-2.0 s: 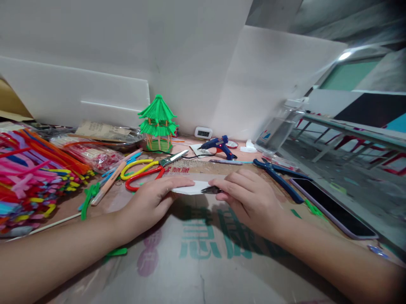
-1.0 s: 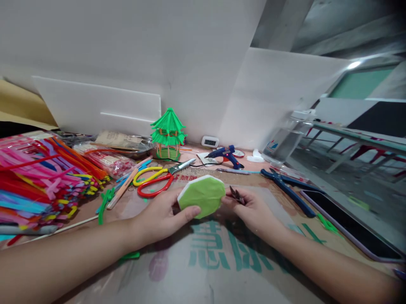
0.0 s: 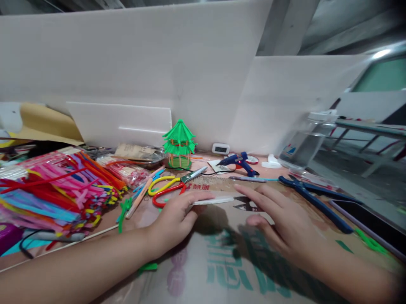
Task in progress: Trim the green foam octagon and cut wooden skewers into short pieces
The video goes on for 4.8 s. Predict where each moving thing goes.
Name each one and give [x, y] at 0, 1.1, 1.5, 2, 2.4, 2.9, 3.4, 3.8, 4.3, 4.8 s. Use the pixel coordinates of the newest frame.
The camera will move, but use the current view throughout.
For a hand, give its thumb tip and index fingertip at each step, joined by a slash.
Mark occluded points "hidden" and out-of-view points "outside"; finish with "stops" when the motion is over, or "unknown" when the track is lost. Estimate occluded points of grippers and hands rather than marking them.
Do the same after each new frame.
green and white foam octagon: [213, 201] [214, 202] [214, 203] [214, 204] [214, 206] [215, 207] [215, 207] [215, 208] [216, 208] [217, 212]
small dark metal cutter: [246, 203] [238, 205] [238, 206] [238, 206] [235, 210] [237, 209] [236, 210] [234, 213] [234, 213] [232, 219]
left hand: [195, 210]/[212, 197] [194, 206]/[213, 199] [194, 209]/[213, 198] [197, 208]/[214, 202] [196, 209]/[214, 203] [197, 209]/[214, 203] [196, 212]/[214, 202] [196, 213]/[214, 205] [197, 213]/[215, 205] [196, 217]/[218, 208]
right hand: [249, 215]/[236, 189] [245, 210]/[233, 199] [247, 208]/[235, 200] [243, 213]/[233, 199] [243, 216]/[230, 203] [244, 215]/[232, 202] [242, 216]/[231, 203] [242, 217]/[230, 207] [241, 218]/[230, 206] [239, 221]/[227, 209]

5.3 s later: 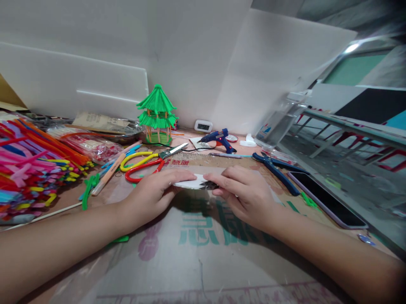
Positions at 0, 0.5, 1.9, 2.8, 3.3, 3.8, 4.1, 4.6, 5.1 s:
small dark metal cutter: [209, 185] [208, 187] [221, 176] [211, 182] [209, 187] [211, 182] [210, 184] [211, 184] [208, 187]
right hand: [216, 190]/[205, 179] [215, 189]/[205, 181] [225, 181]/[214, 163] [217, 186]/[207, 177] [215, 188]/[204, 180] [216, 186]/[206, 176] [216, 188]/[206, 178] [216, 187]/[206, 177] [214, 191]/[204, 181]

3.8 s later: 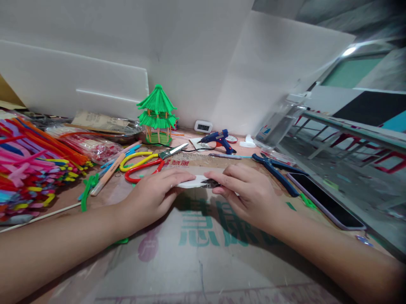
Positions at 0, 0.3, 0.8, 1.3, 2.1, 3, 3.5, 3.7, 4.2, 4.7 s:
small dark metal cutter: [211, 183] [210, 185] [211, 185] [208, 188] [227, 171] [227, 173] [225, 169] [223, 169] [221, 175] [217, 183]
left hand: [177, 188]/[196, 179] [176, 188]/[196, 180] [176, 189]/[195, 181] [177, 189]/[195, 181] [187, 181]/[190, 178] [187, 172]/[185, 187] [172, 155]/[183, 162] [185, 168]/[184, 170] [184, 165]/[183, 172] [189, 180]/[188, 174]
right hand: [217, 187]/[207, 177] [216, 189]/[206, 179] [217, 188]/[207, 177] [214, 192]/[204, 182] [219, 173]/[214, 169] [216, 174]/[218, 183] [214, 172]/[221, 182] [213, 174]/[219, 183] [210, 179]/[213, 185] [205, 187]/[206, 189]

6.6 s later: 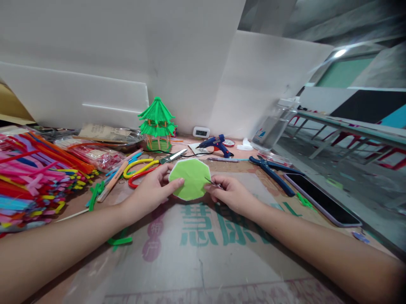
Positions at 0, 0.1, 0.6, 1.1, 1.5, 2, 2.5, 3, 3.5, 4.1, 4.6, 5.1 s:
green and white foam octagon: [190, 179] [189, 182] [187, 188] [188, 188] [187, 190] [188, 189] [192, 191] [191, 184] [192, 194] [194, 191] [193, 192] [190, 189]
small dark metal cutter: [214, 184] [214, 189] [212, 194] [214, 193] [214, 194] [216, 189] [218, 181] [228, 175] [203, 194] [199, 200] [203, 195] [216, 184]
left hand: [187, 180]/[186, 171] [187, 182]/[185, 175] [186, 183]/[186, 179] [184, 186]/[187, 177] [183, 186]/[188, 182] [187, 181]/[184, 182] [176, 167]/[186, 185] [185, 190]/[191, 184] [181, 198]/[200, 188] [183, 200]/[204, 190] [183, 200]/[202, 189] [180, 172]/[185, 170]
right hand: [204, 186]/[212, 196] [203, 191]/[209, 199] [202, 196]/[211, 202] [203, 196]/[212, 201] [202, 196]/[213, 202] [204, 190]/[211, 199] [207, 183]/[214, 195] [222, 180]/[214, 169] [210, 197]/[202, 185] [207, 201]/[197, 190] [208, 200]/[201, 189] [204, 187]/[211, 200]

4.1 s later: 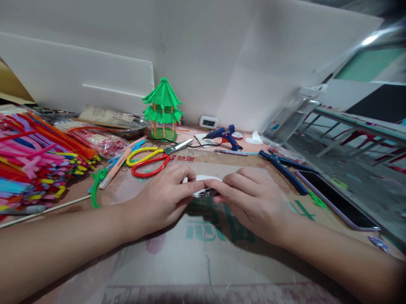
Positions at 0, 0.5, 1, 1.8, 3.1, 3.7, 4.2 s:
small dark metal cutter: [209, 193] [213, 189] [226, 177] [232, 168] [239, 199] [226, 177] [220, 184]
left hand: [191, 192]/[214, 183] [190, 193]/[212, 182] [188, 162]/[192, 160] [198, 206]/[203, 189] [181, 185]/[199, 179] [185, 185]/[196, 178] [184, 188]/[195, 181]
right hand: [217, 196]/[206, 183] [220, 195]/[211, 182] [212, 180]/[219, 193] [223, 166]/[223, 173] [222, 198]/[221, 177] [231, 185]/[218, 167] [227, 189]/[215, 175]

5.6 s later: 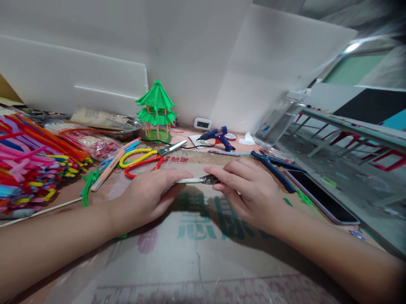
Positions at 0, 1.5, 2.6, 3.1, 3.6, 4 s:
green and white foam octagon: [192, 181] [191, 186] [190, 181] [187, 189] stops
small dark metal cutter: [210, 179] [225, 166] [228, 184] [218, 175] [211, 181] [211, 183]
left hand: [179, 187]/[191, 179] [190, 207]/[193, 163] [195, 189]/[191, 177] [191, 192]/[181, 187] [189, 194]/[181, 195] [188, 195]/[182, 196]
right hand: [217, 184]/[206, 173] [213, 165]/[211, 164] [214, 186]/[213, 187] [224, 181]/[209, 164] [219, 187]/[204, 173] [219, 187]/[204, 176]

